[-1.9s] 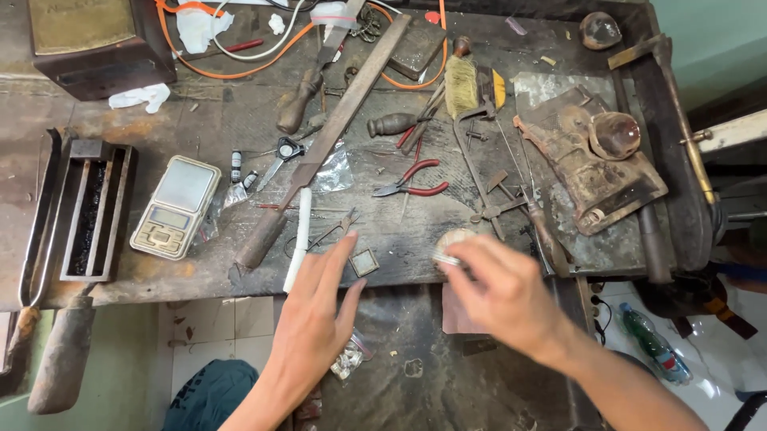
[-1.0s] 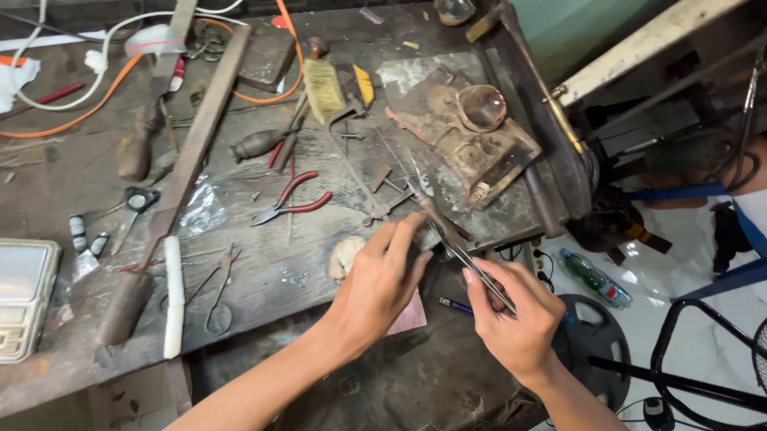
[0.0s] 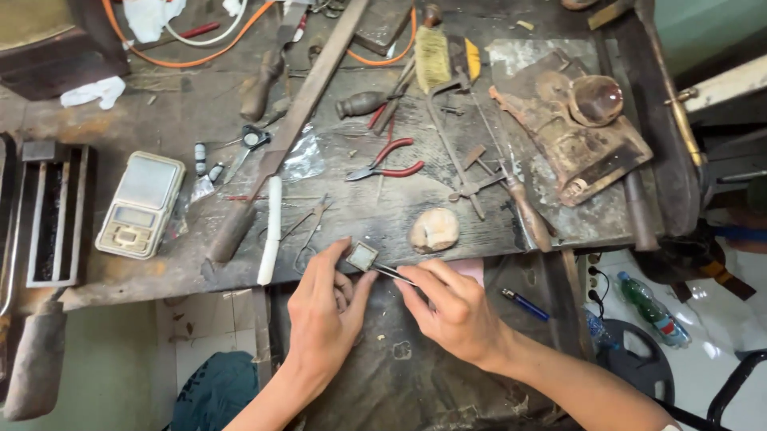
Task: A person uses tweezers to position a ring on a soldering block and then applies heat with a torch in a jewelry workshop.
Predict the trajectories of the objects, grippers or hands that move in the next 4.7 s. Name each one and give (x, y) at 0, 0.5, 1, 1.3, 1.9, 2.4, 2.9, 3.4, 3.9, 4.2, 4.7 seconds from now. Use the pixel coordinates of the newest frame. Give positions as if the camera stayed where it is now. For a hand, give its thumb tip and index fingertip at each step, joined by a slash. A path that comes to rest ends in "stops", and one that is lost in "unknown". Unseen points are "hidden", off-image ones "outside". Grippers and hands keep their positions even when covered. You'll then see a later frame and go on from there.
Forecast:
metal tweezers: (398, 275) (385, 260) (380, 256) (380, 256) (382, 254) (382, 261) (376, 264) (375, 262) (375, 260) (392, 262) (649, 249)
right hand: (399, 282)/(401, 270) (387, 271)/(387, 255) (387, 267)/(379, 250) (387, 266)/(378, 249) (392, 264)/(384, 248) (387, 272)/(382, 252) (384, 276)/(376, 255) (387, 273)/(377, 255) (387, 271)/(379, 256) (402, 274)/(397, 263) (630, 231)/(628, 222)

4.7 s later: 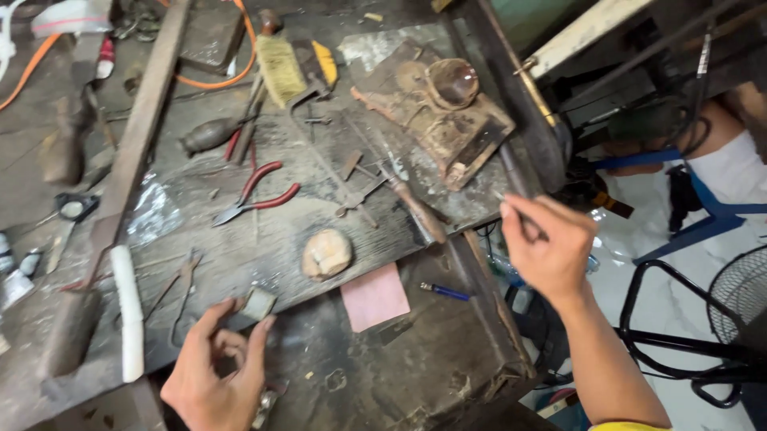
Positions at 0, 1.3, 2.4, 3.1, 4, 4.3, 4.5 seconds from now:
metal tweezers: (525, 219) (490, 168) (489, 167) (285, 308) (275, 303) stops
right hand: (506, 207)/(503, 198) (481, 171)/(472, 163) (485, 171)/(476, 161) (299, 316)/(291, 302) (291, 310)/(280, 303) stops

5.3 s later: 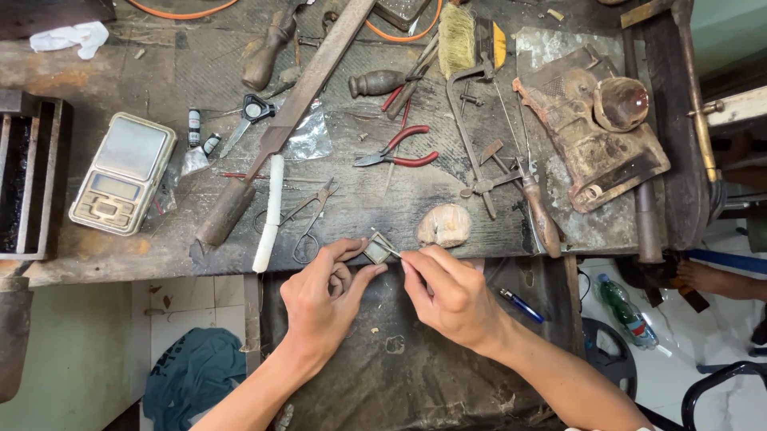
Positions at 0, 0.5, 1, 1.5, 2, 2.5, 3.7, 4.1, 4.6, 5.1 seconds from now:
metal tweezers: (394, 251) (389, 264) (406, 276) (411, 272) (505, 271) (648, 226) (621, 197) stops
left hand: (380, 262)/(357, 245) (378, 260)/(358, 250) (375, 259)/(358, 254) (381, 263)/(357, 252) (378, 264)/(351, 241) (375, 265)/(349, 226) (378, 255)/(349, 236) (377, 253)/(350, 236) (376, 253)/(349, 236) (409, 263)/(384, 251)
right hand: (404, 264)/(401, 255) (399, 276)/(397, 267) (405, 274)/(402, 279) (401, 269)/(395, 274) (498, 271)/(492, 273) (646, 227)/(641, 225) (628, 202)/(629, 201) (629, 202)/(628, 196) (629, 200)/(627, 193) (629, 197)/(626, 188)

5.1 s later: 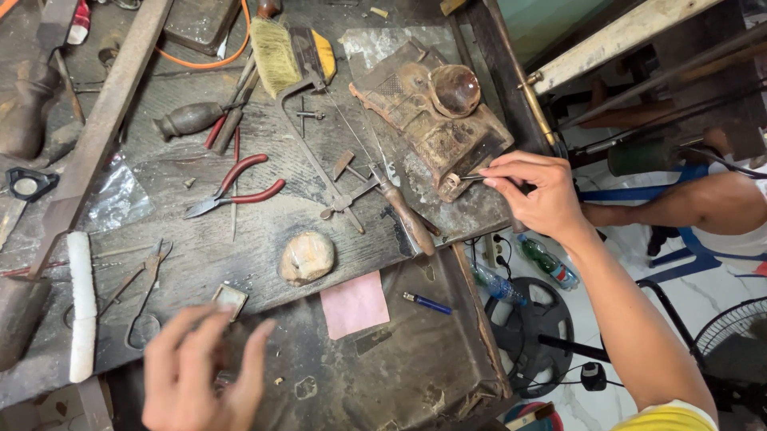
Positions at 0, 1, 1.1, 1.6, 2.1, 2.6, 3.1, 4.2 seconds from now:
metal tweezers: (479, 177) (485, 177) (486, 177) (504, 180) (505, 180) (505, 184) (504, 185) (516, 187)
tiny metal dish: (451, 183) hidden hidden (476, 186) (482, 189) (484, 188) (484, 186) (454, 181)
left hand: (268, 314)/(230, 313) (449, 173)/(451, 187) (451, 171)/(456, 183) (485, 188)/(481, 194) (490, 191)/(486, 199) (492, 189)/(488, 195) (491, 188)/(488, 194) (446, 181)/(449, 183)
right hand: (486, 179)/(480, 171) (485, 174)/(483, 179) (486, 173)/(483, 178) (502, 179)/(504, 180) (507, 180)/(512, 180) (513, 179)/(505, 182) (509, 182)/(501, 185) (526, 192)/(521, 189)

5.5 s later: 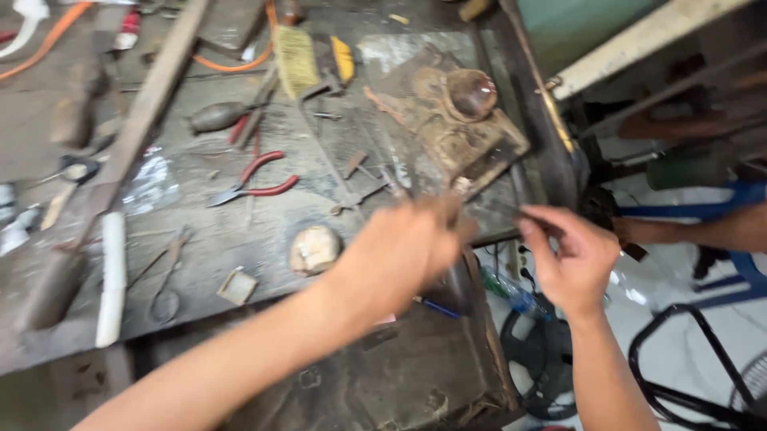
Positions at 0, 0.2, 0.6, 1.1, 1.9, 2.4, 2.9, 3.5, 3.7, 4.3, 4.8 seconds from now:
metal tweezers: (527, 217) (418, 268) (304, 293) (276, 285) (549, 184) (508, 172) (498, 173) (496, 172) (495, 172) (519, 165) (337, 173)
small square box: (237, 286) (237, 286) (237, 286) (218, 295) (224, 291) (223, 290) (225, 290) (226, 290) (225, 290) (227, 290) (219, 293)
left hand: (432, 245)/(449, 247) (372, 388)/(383, 380) (258, 334)/(236, 321) (225, 318)/(201, 293) (222, 303)/(201, 286) (226, 305)/(211, 286) (225, 301)/(215, 289) (225, 302)/(217, 287) (223, 302)/(218, 287) (224, 301)/(219, 287) (231, 309)/(201, 273)
right hand: (524, 223)/(526, 212) (416, 270)/(420, 263) (304, 299)/(308, 293) (281, 291)/(281, 287) (545, 184)/(547, 185) (506, 172)/(505, 169) (502, 173)/(499, 170) (498, 171)/(498, 170) (500, 171)/(497, 168) (520, 164)/(516, 165) (330, 191)/(326, 153)

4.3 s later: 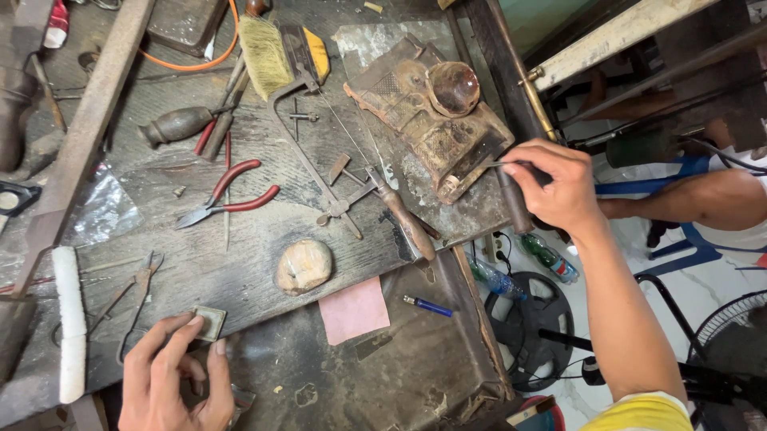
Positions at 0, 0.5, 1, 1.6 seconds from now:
metal tweezers: (506, 164) (329, 181) (275, 159) (275, 159)
small square box: (209, 323) (201, 329) (114, 246) (119, 243)
jeweler's saw with wooden handle: (350, 177) (350, 177) (352, 179) (259, 80)
left hand: (206, 337)/(199, 323) (217, 346)/(178, 313) (140, 270)/(62, 205) outside/(296, 422)
right hand: (506, 162)/(503, 164) (317, 208)/(310, 167) (393, 216)/(406, 206) (302, 234)/(300, 171)

